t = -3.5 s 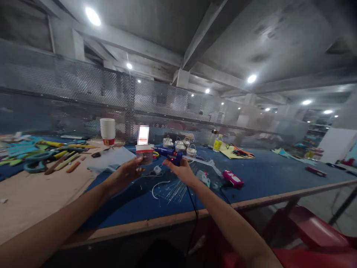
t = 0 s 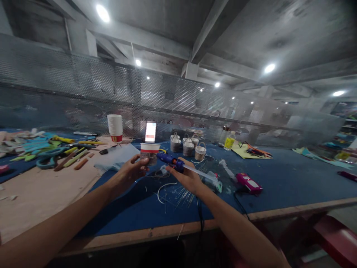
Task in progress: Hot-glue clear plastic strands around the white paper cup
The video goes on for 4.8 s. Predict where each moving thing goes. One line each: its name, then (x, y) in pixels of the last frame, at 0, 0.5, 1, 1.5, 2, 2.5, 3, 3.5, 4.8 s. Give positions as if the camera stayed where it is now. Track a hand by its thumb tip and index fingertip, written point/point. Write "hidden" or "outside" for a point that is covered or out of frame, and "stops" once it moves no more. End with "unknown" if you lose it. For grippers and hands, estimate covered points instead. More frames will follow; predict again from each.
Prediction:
blue hot glue gun: (172, 162) (173, 161) (173, 160) (174, 160) (175, 159) (176, 158) (190, 156) (194, 175) (199, 178)
right hand: (166, 167)/(174, 171) (167, 167)/(174, 170) (168, 166)/(175, 170) (169, 166)/(174, 169) (168, 165)/(173, 167) (170, 165)/(173, 165) (191, 168)/(192, 158) (199, 178)/(199, 171) (163, 156)/(163, 160)

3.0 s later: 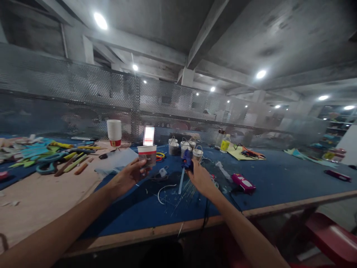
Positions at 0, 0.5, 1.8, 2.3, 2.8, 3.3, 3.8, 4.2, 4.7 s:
white paper cup with red band: (147, 156) (148, 157) (150, 158) (153, 160) stops
blue hot glue gun: (188, 159) (192, 177) (196, 177) stops
left hand: (148, 162)/(148, 158) (151, 165)/(150, 158) (154, 164)/(155, 158) (154, 165)/(157, 160) (154, 167)/(158, 161) (156, 167)/(157, 164) (160, 170)/(156, 163) (160, 170)/(157, 163) (159, 170)/(159, 163)
right hand: (189, 169)/(190, 161) (197, 179)/(197, 173) (163, 159)/(163, 163) (164, 159)/(164, 164) (164, 160)/(165, 165) (164, 160)/(164, 164) (162, 162)/(163, 166) stops

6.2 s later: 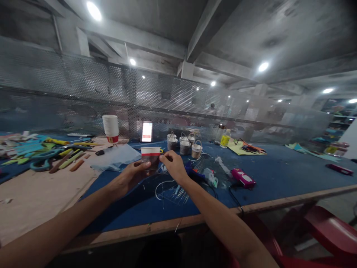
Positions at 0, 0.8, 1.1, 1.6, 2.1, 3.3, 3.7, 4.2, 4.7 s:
white paper cup with red band: (151, 157) (147, 155) (145, 153) stops
blue hot glue gun: (194, 173) (194, 173) (194, 173) (194, 173) (188, 172) (163, 155) stops
left hand: (153, 162)/(157, 159) (152, 160)/(152, 155) (149, 159)/(152, 154) (145, 158)/(141, 159) (147, 159)/(145, 157) (148, 158)/(148, 155) stops
right hand: (160, 156)/(162, 161) (151, 164)/(152, 166) (151, 165)/(154, 167) (196, 166)/(196, 165) (193, 172)/(194, 167) (160, 167)/(165, 170) (161, 167)/(168, 170) stops

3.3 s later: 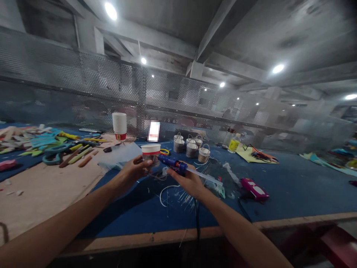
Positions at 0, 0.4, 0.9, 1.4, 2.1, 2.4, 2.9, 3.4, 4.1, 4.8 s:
right hand: (167, 171)/(172, 174) (167, 171)/(174, 175) (167, 171)/(176, 175) (168, 170)/(176, 175) (169, 170)/(178, 175) (169, 170)/(177, 174) (169, 170)/(178, 175) (170, 169)/(179, 175) (171, 168)/(181, 174) (171, 168)/(181, 173)

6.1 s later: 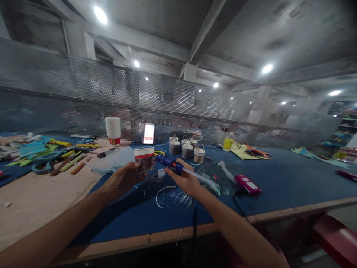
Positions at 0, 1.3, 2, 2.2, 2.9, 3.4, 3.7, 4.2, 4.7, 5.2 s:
white paper cup with red band: (144, 158) (146, 158) (145, 158) (147, 159) (148, 161) (149, 161) (150, 162) (152, 162) stops
blue hot glue gun: (171, 165) (191, 179) (199, 183) stops
left hand: (142, 164)/(150, 160) (148, 164)/(151, 157) (149, 163)/(150, 157) (150, 164)/(152, 157) (151, 166)/(154, 158) (151, 167)/(156, 159) (151, 168)/(156, 160) (151, 167)/(157, 162) (152, 167)/(155, 166) (153, 167)/(154, 163)
right hand: (165, 169)/(175, 173) (187, 174)/(188, 167) (161, 159)/(162, 162) (162, 157)/(162, 160) (162, 157)/(163, 161) (163, 159)/(164, 162) stops

